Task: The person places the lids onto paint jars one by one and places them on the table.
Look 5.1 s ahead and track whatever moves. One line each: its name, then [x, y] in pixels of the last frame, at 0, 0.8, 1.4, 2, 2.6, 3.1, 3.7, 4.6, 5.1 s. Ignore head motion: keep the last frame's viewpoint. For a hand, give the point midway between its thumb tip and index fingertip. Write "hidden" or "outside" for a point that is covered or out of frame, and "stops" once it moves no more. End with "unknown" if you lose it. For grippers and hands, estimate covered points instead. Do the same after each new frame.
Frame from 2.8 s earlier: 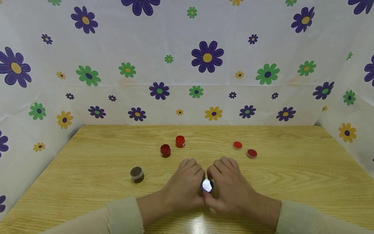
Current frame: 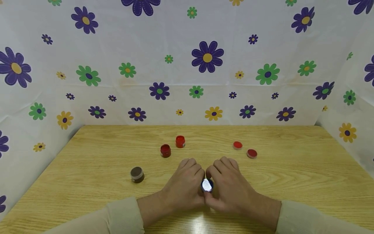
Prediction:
blue paint jar lid: [207, 185] [208, 187] [202, 184] [175, 175] [155, 166] [146, 163] [138, 160] hidden hidden
blue paint jar: hidden hidden [202, 189] [176, 180] [156, 170] [147, 168] [140, 165] hidden hidden
left hand: [198, 184] [199, 187] [196, 184] [172, 174] [153, 166] [144, 163] [142, 161] [158, 152] [160, 152]
right hand: [199, 181] [201, 183] [206, 177] [231, 161] [246, 151] [251, 149] [249, 149] [242, 151] [242, 152]

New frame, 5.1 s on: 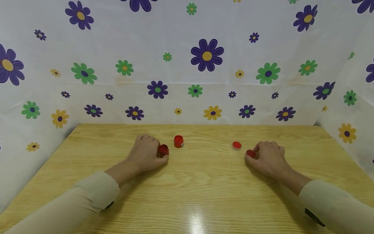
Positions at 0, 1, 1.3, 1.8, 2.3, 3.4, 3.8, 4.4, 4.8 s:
dark red paint jar: [164, 150] [169, 164] [173, 169] [185, 177] [200, 187] [199, 182] [199, 179] [199, 181] [199, 183]
dark red paint jar lid: [251, 153] [245, 166] [240, 169] [228, 177] [218, 177] [204, 180] [207, 179] [205, 180] [203, 181]
left hand: [157, 153] [163, 164] [167, 169] [178, 178] [191, 187] [192, 182] stops
right hand: [241, 152] [234, 164] [229, 167] [219, 174] [209, 175] [197, 176] [199, 174] [197, 176] [197, 178]

